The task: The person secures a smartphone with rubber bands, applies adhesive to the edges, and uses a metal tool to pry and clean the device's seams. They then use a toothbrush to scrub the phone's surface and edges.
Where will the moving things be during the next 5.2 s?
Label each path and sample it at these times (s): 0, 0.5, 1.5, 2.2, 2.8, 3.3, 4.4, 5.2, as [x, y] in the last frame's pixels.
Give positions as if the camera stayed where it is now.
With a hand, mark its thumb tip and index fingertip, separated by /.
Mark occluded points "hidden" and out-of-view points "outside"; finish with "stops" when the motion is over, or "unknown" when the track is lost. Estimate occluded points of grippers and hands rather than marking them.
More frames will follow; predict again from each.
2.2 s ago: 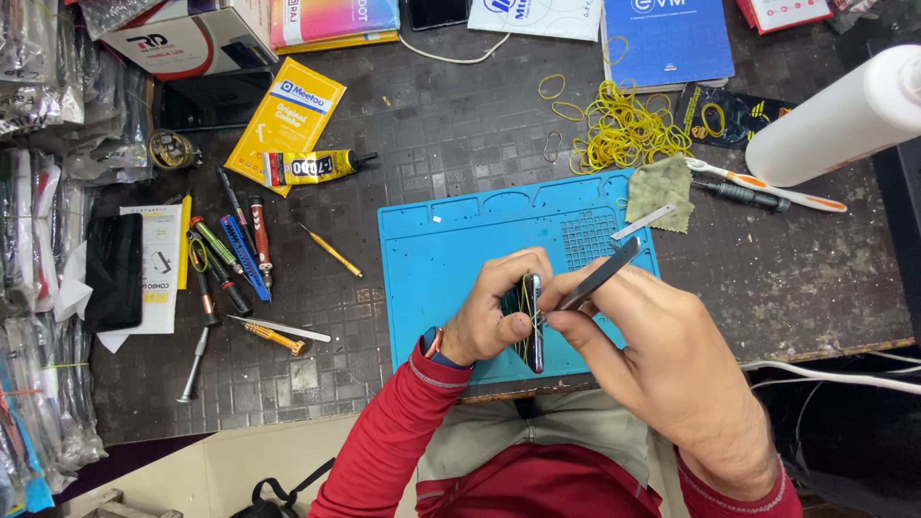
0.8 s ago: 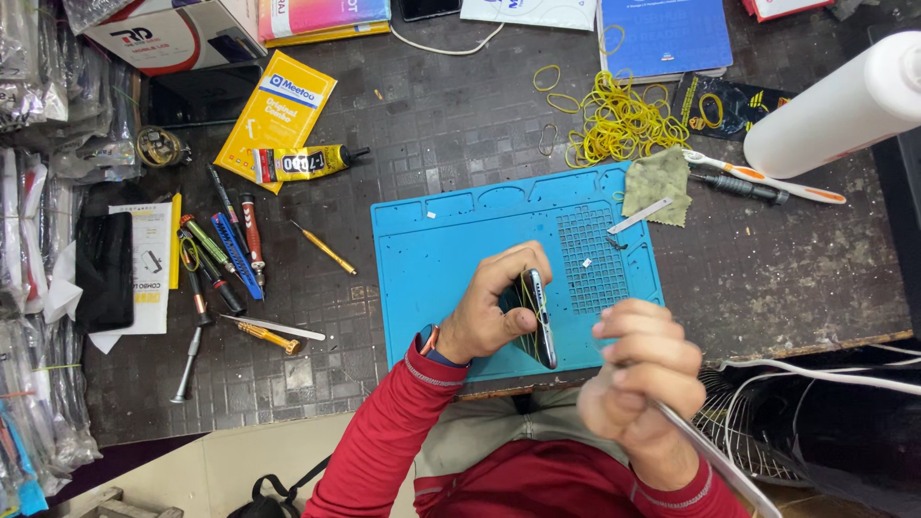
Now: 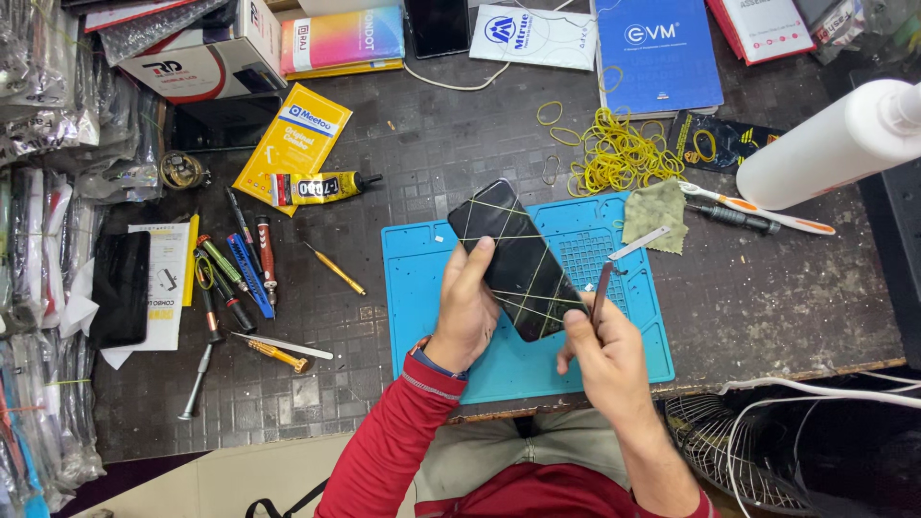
smartphone wrapped in rubber bands: [517, 260] [535, 265] [473, 203] [519, 235] [477, 217] [343, 57] [350, 24] [355, 24]
long metal tweezers: [600, 298] [621, 265] [626, 275] [620, 264] [607, 268] [595, 272] [588, 270] [586, 268]
left hand: [484, 241]/[497, 223] [507, 253]/[509, 224] [505, 265]/[498, 234] [535, 273]/[540, 256] [497, 244]/[471, 210] [365, 61]/[353, 63] [355, 54]/[334, 45] [261, 156]/[268, 91]
right hand: [570, 314]/[559, 300] [581, 306]/[573, 294] [587, 294]/[582, 276] [595, 289]/[575, 279] [586, 289]/[567, 287] [577, 292]/[559, 290] [567, 291]/[554, 291] [568, 288]/[555, 288]

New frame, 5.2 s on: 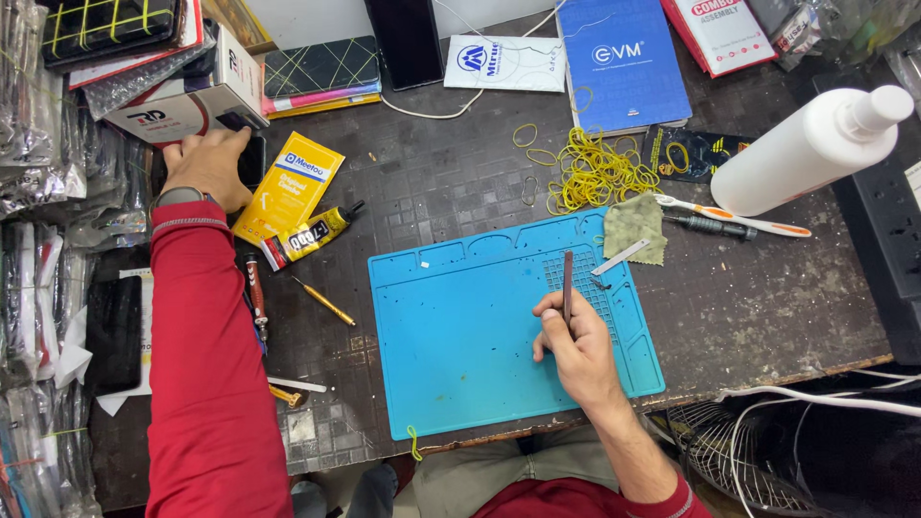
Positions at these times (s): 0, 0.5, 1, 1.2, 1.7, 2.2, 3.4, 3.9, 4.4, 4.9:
light blue smartphone with black screen: [210, 163] [214, 165] [185, 118] [168, 102] [508, 288] [522, 328] [533, 350] stops
long metal tweezers: [567, 289] [568, 287] [569, 288] [574, 290] [587, 308] [611, 300] [677, 320] [612, 329] [562, 298] [600, 419]
T-7000 glue tube: [309, 236] [320, 245] stops
left hand: [246, 197]/[250, 134] [253, 200]/[237, 134] [222, 145]/[149, 90] [218, 116]/[138, 59] [541, 312]/[517, 246] [562, 362]/[529, 285] [575, 405]/[543, 307] [576, 405]/[553, 304] [571, 404]/[552, 294] [569, 388]/[554, 298]
right hand: [550, 311]/[538, 311] [549, 310]/[537, 310] [562, 309]/[540, 311] [573, 312]/[547, 313] [575, 313]/[578, 288] [575, 314]/[590, 285] [614, 339]/[611, 316] [582, 343]/[581, 318] [550, 348]/[551, 321] [549, 376]/[556, 359]

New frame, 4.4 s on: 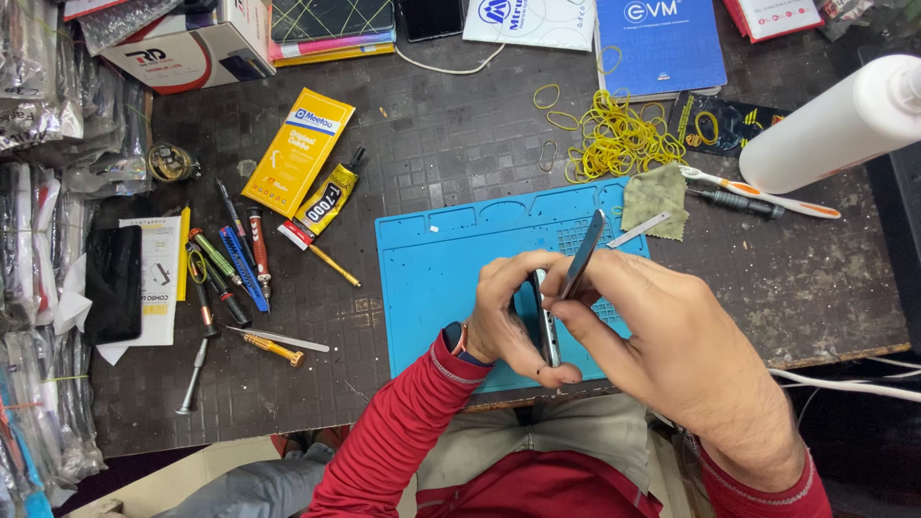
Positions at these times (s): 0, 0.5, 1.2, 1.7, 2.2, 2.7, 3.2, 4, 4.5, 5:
light blue smartphone with black screen: [543, 318] [540, 313] [553, 317] [554, 319] [555, 315] [555, 315] [555, 314] [555, 311] [564, 314] [562, 317]
long metal tweezers: [578, 262] [610, 390] [648, 434] [697, 403] [648, 302] [647, 301] [590, 292] [633, 387] [658, 421] [657, 430]
left hand: [578, 374]/[566, 261] [576, 359]/[567, 265] [587, 362]/[577, 260] [595, 367]/[578, 264] [593, 370]/[578, 259] [593, 366]/[580, 257] [591, 362]/[581, 256] [590, 352]/[578, 256] [597, 359]/[586, 253] [597, 366]/[584, 256]
right hand: [561, 314]/[565, 285] [558, 344]/[567, 325] [579, 374]/[591, 354] [619, 355]/[648, 342] [607, 311]/[604, 291] [591, 324]/[587, 296] [577, 329]/[567, 289] [575, 342]/[580, 319] [583, 350]/[597, 336] [584, 368]/[596, 346]

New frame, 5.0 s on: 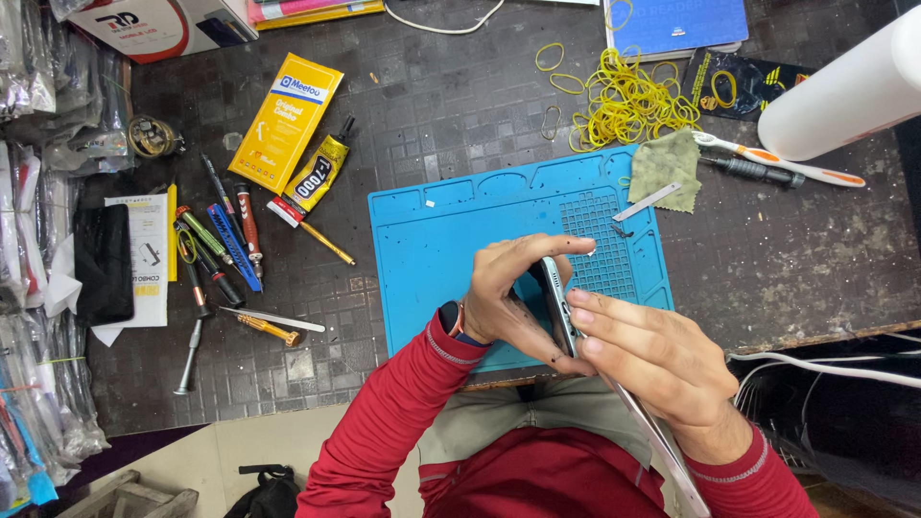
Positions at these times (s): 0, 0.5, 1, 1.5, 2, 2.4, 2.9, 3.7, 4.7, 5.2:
light blue smartphone with black screen: [555, 307] [555, 312] [554, 299] [545, 300] [540, 309] [537, 308] [537, 309] [536, 310] [549, 300] [556, 297]
long metal tweezers: [652, 429] [642, 437] [753, 358] [734, 271] [703, 275] [663, 279] [617, 283] [598, 321] [670, 487] [399, 386]
left hand: [592, 357]/[580, 242] [585, 355]/[583, 249] [589, 350]/[582, 237] [582, 350]/[575, 239] [568, 359]/[573, 239] [565, 357]/[569, 243] [564, 356]/[569, 247] [567, 357]/[569, 248] [588, 350]/[573, 244] [600, 336]/[569, 241]
right hand: [577, 361]/[589, 340] [573, 356]/[593, 349] [665, 315]/[689, 298] [687, 266]/[684, 256] [628, 294]/[637, 259] [592, 304]/[594, 273] [575, 310]/[572, 275] [571, 324]/[567, 301] [616, 452]/[633, 442] [414, 412]/[425, 393]

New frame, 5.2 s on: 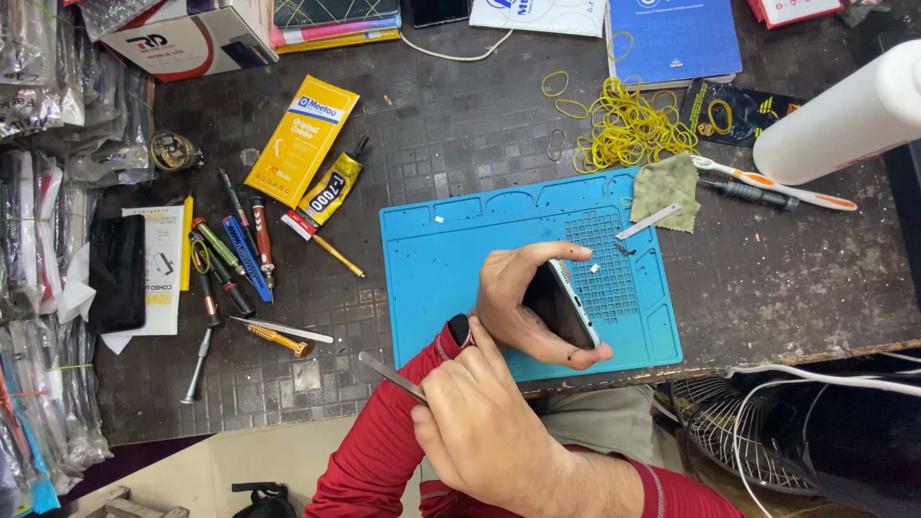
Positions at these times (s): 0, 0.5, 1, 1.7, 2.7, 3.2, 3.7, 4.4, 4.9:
light blue smartphone with black screen: [564, 305] [563, 301] [563, 298] [577, 307] [513, 305] [512, 321] stops
long metal tweezers: [410, 388] [382, 332] [385, 342] [371, 429] [551, 478] [670, 343] [624, 310] [574, 331] [574, 422]
left hand: [606, 344]/[577, 251] [605, 343]/[575, 249] [604, 341]/[576, 246] [616, 360]/[587, 255] [548, 352]/[520, 266] [542, 384]/[515, 293] [546, 378]/[517, 294] [547, 371]/[516, 292] [550, 372]/[522, 282]
right hand: [424, 415]/[435, 396] [390, 369]/[410, 361] [393, 377]/[413, 362] [382, 458]/[406, 441] [527, 431]/[513, 427] [587, 335]/[605, 311] [556, 316]/[562, 295] [528, 326]/[523, 307] [524, 360]/[537, 346]

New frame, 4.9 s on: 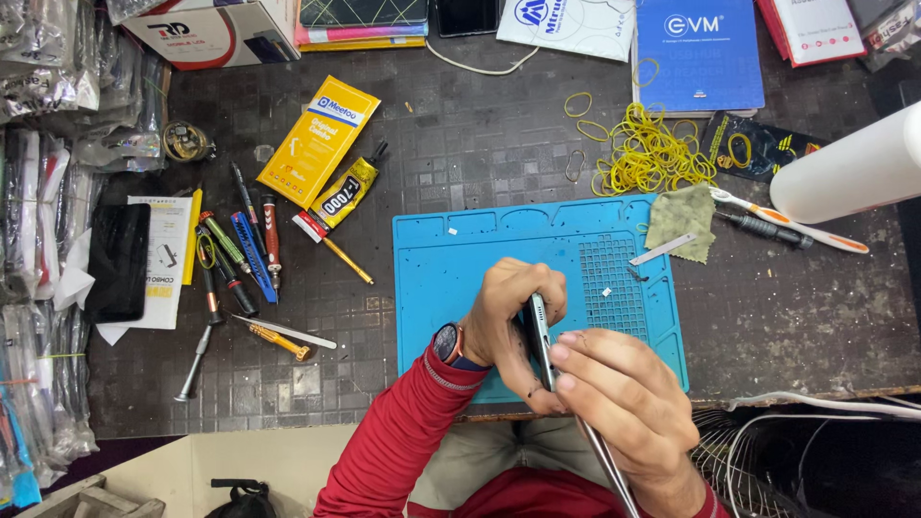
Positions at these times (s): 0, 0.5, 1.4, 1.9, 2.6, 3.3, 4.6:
long metal tweezers: [602, 453] [617, 446] [663, 365] [606, 357] [568, 294] [614, 420] [647, 447]
left hand: [571, 397]/[546, 303] [575, 399]/[545, 317] [572, 403]/[542, 318] [568, 402]/[540, 316] [568, 406]/[543, 318] [574, 399]/[543, 314] [570, 405]/[569, 312]
right hand: [549, 385]/[567, 373] [568, 376]/[589, 382] [582, 349]/[600, 329] [566, 365]/[567, 338] [565, 347]/[567, 325] [569, 373]/[567, 350] [576, 379]/[603, 370]

